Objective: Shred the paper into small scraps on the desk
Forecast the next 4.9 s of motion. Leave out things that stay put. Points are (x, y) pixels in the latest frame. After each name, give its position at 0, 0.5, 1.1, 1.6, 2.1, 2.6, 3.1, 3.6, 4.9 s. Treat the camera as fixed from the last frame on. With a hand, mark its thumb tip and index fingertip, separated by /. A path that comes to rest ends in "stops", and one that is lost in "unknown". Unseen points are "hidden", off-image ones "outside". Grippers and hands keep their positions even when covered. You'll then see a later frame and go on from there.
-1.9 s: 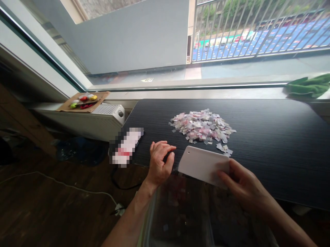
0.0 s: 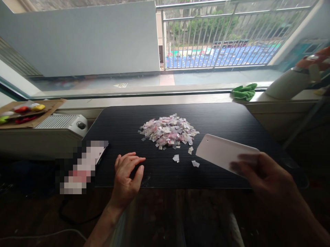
white plastic scraper: (226, 154) (226, 161) (225, 169) (219, 154) (214, 163) (208, 152) hidden hidden (219, 154)

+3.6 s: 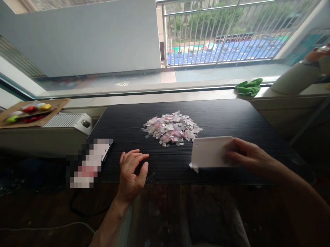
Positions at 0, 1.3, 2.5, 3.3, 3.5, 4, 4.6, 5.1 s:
white plastic scraper: hidden (223, 151) (190, 152) (197, 152) (185, 154) (189, 156) (180, 158) (184, 159)

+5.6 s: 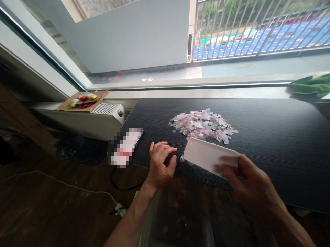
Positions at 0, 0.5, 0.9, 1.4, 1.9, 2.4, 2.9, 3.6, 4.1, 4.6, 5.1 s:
white plastic scraper: (211, 158) (216, 157) (219, 157) (217, 157) (239, 158) (215, 156) (217, 163) (211, 167) (208, 173) (239, 158) (241, 153)
left hand: (174, 156)/(177, 152) (174, 156)/(178, 153) (174, 156)/(177, 155) (174, 157)/(178, 155) (174, 157)/(178, 155) (172, 156)/(176, 154) (166, 157)/(170, 154) (161, 173)/(166, 165) (159, 175)/(165, 165) (158, 174)/(163, 163) (162, 172)/(165, 164)
right hand: (224, 165)/(222, 162) (227, 165)/(225, 162) (231, 165)/(229, 161) (229, 164)/(228, 162) (248, 165)/(248, 165) (224, 165)/(223, 163) (227, 169)/(226, 168) (224, 173)/(223, 175) (225, 179)/(223, 179) (254, 172)/(250, 166) (255, 166)/(253, 160)

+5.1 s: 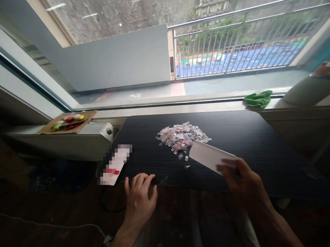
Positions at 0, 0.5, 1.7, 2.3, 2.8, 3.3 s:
white plastic scraper: (212, 158) (205, 158) hidden (213, 155) (215, 160) (223, 170)
left hand: (151, 185)/(154, 176) (172, 176)/(177, 168) (168, 176)/(173, 168) (156, 179)/(159, 171) (154, 181)/(157, 172) (154, 181)/(157, 173)
right hand: (222, 166)/(221, 162) (214, 165)/(213, 162) unknown

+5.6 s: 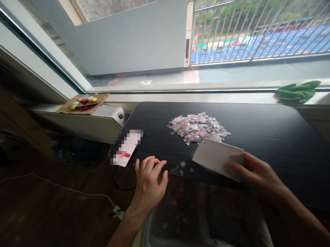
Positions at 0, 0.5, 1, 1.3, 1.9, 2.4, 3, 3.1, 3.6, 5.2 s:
white plastic scraper: hidden (208, 164) (209, 157) (203, 161) (203, 170) (223, 146) (210, 141) (212, 141) (210, 142) (245, 160)

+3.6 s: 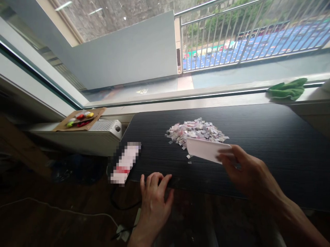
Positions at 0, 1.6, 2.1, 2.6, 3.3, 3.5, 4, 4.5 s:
white plastic scraper: (208, 150) (246, 167) (248, 160) (239, 166) (248, 175) (249, 173) (211, 153) (215, 155)
left hand: (167, 188)/(170, 177) (167, 188)/(169, 175) (167, 187)/(169, 175) (166, 187)/(169, 175) (166, 188)/(169, 175) (166, 188)/(169, 175) (167, 189)/(170, 176) (160, 176)/(164, 171)
right hand: (221, 156)/(217, 153) (261, 169)/(260, 169) (259, 162)/(261, 163) (250, 165)/(252, 164) (260, 172)/(257, 171) (261, 169)/(259, 168) (222, 155)/(223, 155) (223, 162)/(223, 162)

